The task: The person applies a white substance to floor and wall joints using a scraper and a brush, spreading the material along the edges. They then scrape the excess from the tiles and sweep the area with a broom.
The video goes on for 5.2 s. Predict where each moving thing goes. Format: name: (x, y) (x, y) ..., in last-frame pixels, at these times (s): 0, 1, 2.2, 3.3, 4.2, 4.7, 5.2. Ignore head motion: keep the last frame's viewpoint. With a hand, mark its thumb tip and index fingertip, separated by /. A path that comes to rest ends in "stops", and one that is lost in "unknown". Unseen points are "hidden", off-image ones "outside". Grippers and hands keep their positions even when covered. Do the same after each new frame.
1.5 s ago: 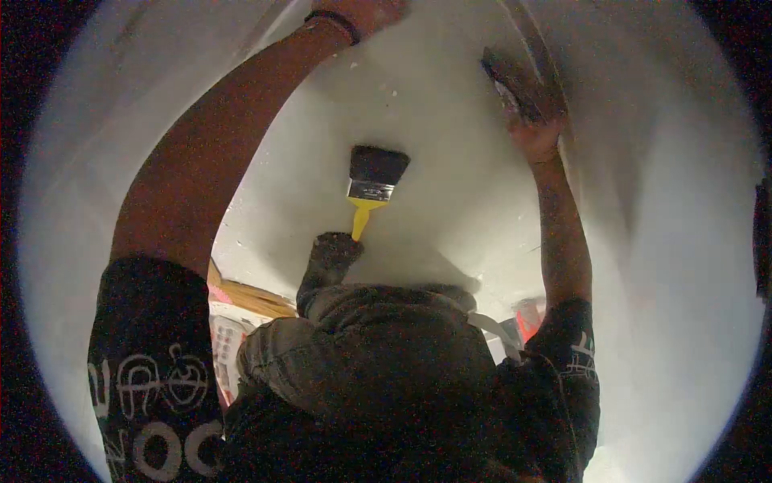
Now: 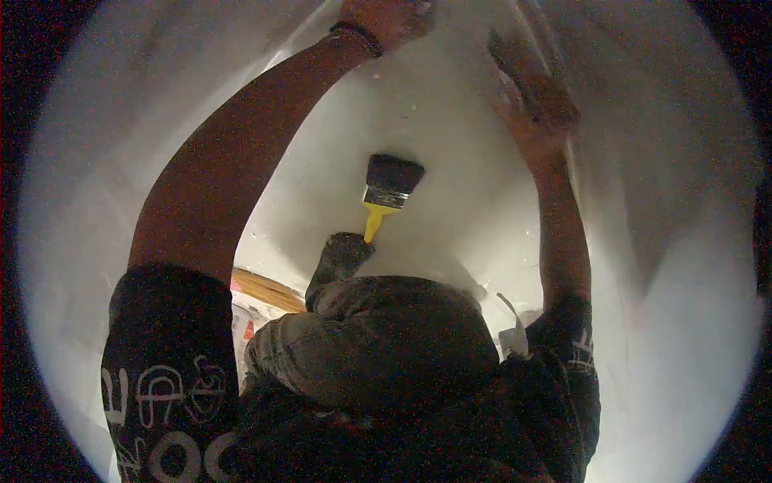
blue plastic scraper: (519, 72) (512, 63) (480, 8) (496, 61) (507, 90) (486, 53) (509, 72)
right hand: (504, 93)/(514, 63) (510, 91)/(512, 55) (478, 41)/(495, 18) (478, 85)/(478, 54) (499, 110)/(508, 70) (483, 99)/(496, 55) (492, 77)/(495, 51)

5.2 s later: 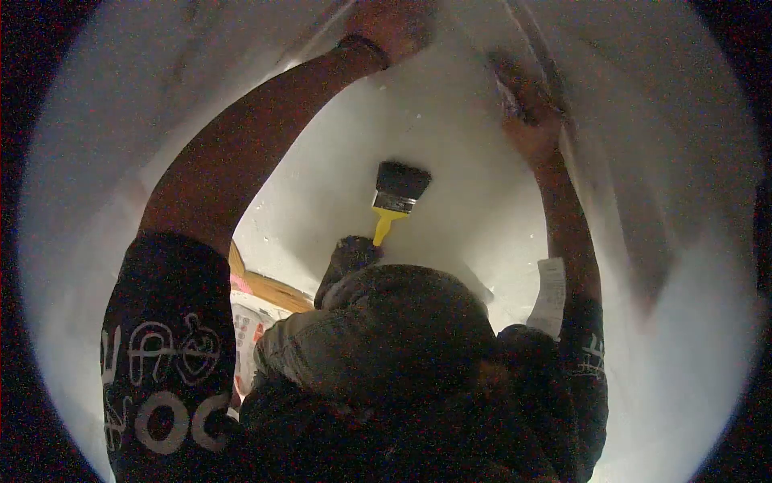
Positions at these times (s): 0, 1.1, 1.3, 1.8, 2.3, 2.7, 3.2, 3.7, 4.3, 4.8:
blue plastic scraper: (511, 82) (502, 61) (495, 73) (512, 93) (528, 131) (479, 260) (472, 253) (472, 263) (469, 258) (466, 252)
left hand: (424, 31)/outside (429, 27)/outside (420, 32)/outside (424, 28)/outside (419, 16)/outside (483, 137)/(488, 121) (433, 60)/(438, 22) (473, 125)/(489, 97) (519, 200)/(538, 181) (506, 157)/(518, 139)
right hand: (495, 88)/(498, 63) (503, 87)/(514, 63) (489, 97)/(494, 73) (499, 112)/(504, 79) (517, 141)/(526, 125) (469, 262)/(477, 251) (449, 254)/(455, 253) (452, 262)/(461, 260) (448, 259)/(460, 256) (446, 254)/(456, 251)

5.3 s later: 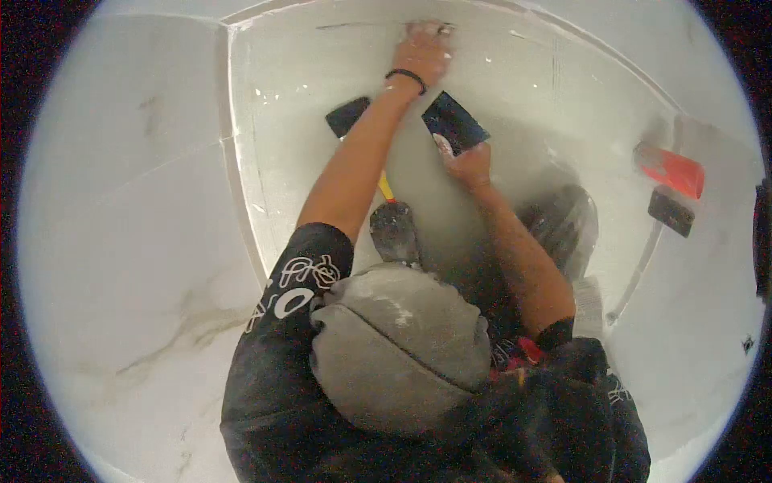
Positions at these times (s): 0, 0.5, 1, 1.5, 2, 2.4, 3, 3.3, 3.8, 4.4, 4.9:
blue plastic scraper: (455, 124) (454, 124) (394, 147) (255, 76) (365, 89) (362, 106) (310, 53) (279, 43) (322, 52) (328, 57) (314, 64)
left hand: (452, 54)/(448, 32) (369, 65)/(360, 52) (389, 140)/(367, 126) (254, 91)/(248, 84) (349, 79)/(341, 87) (358, 91)/(346, 96) (319, 44)/(313, 45) (281, 44)/(290, 38) (308, 122)/(301, 109) (317, 123)/(310, 114) (312, 122)/(306, 115)
right hand: (439, 140)/(450, 137) (437, 141)/(449, 133) (407, 159)/(413, 144) (444, 122)/(449, 103) (450, 121)/(458, 100) (399, 143)/(339, 120) (341, 58)/(299, 33) (302, 35)/(280, 29) (322, 66)/(302, 46) (327, 77)/(305, 54) (306, 76)/(290, 57)

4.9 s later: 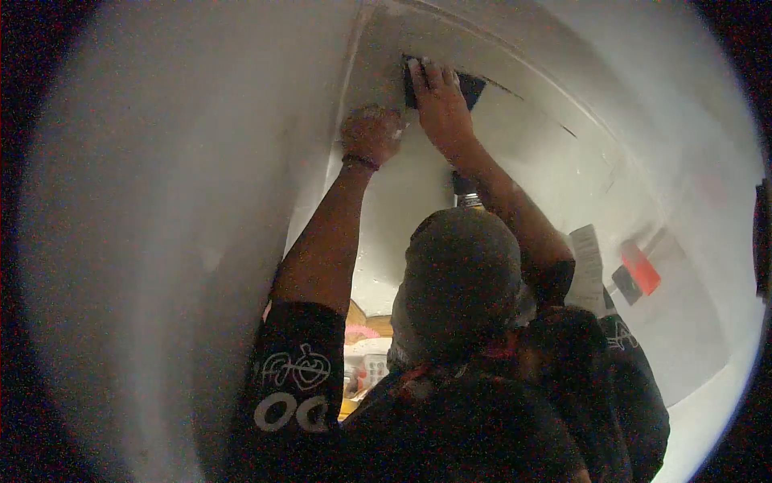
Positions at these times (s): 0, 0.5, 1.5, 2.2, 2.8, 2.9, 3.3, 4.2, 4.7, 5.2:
blue plastic scraper: (442, 86) (438, 73) (436, 84) (453, 88) (452, 84) (447, 89) (447, 102) (446, 45) (449, 55) (450, 56)
right hand: (424, 91)/(417, 58) (421, 82)/(412, 51) (419, 90)/(421, 60) (441, 98)/(438, 66) (437, 97)/(433, 66) (434, 94)/(431, 65) (435, 104)/(431, 75) (467, 45)/(455, 29) (466, 62)/(463, 42) (471, 63)/(471, 51)

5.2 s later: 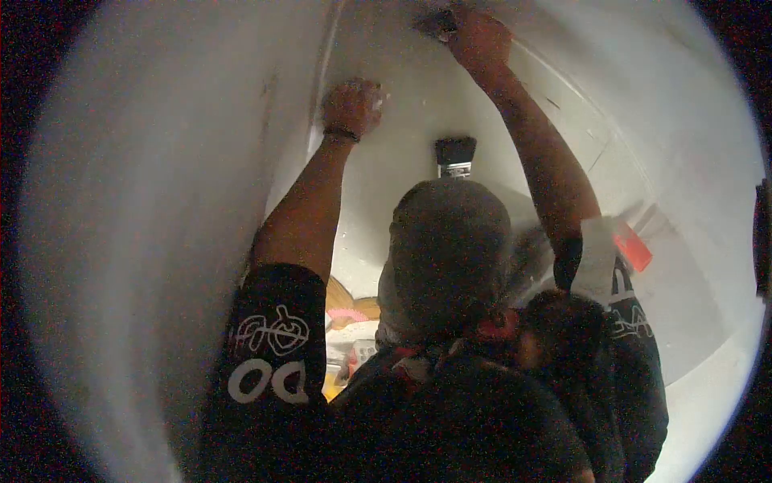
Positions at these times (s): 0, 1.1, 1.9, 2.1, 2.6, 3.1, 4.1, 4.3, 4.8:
blue plastic scraper: (438, 24) (422, 17) (438, 47) (458, 31) (417, 31) (412, 23) (460, 65) (469, 73) (423, 27)
right hand: (460, 31)/(459, 20) (435, 12)/(438, 10) (435, 25)/(442, 27) (452, 34)/(455, 32) (433, 33)/(430, 28) (431, 22)/(431, 14) (410, 73)/(399, 67) (476, 88)/(456, 73) (434, 41)/(435, 27)

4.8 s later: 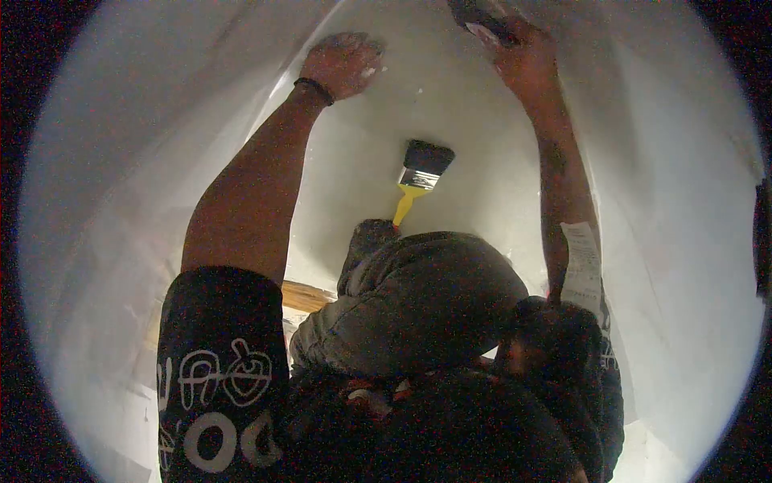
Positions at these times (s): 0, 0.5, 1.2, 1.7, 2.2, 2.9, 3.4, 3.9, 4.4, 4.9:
blue plastic scraper: (480, 18) (498, 47) (504, 72) (506, 73) (488, 52) (508, 74) (504, 63) (519, 90) (461, 1) (502, 50)
right hand: (486, 38)/(492, 25) (500, 74)/(505, 57) (500, 82)/(505, 57) (501, 91)/(506, 62) (497, 86)/(498, 58) (503, 91)/(504, 61) (509, 95)/(507, 62) (531, 120)/(531, 96) (490, 29)/(491, 7) (513, 65)/(520, 43)

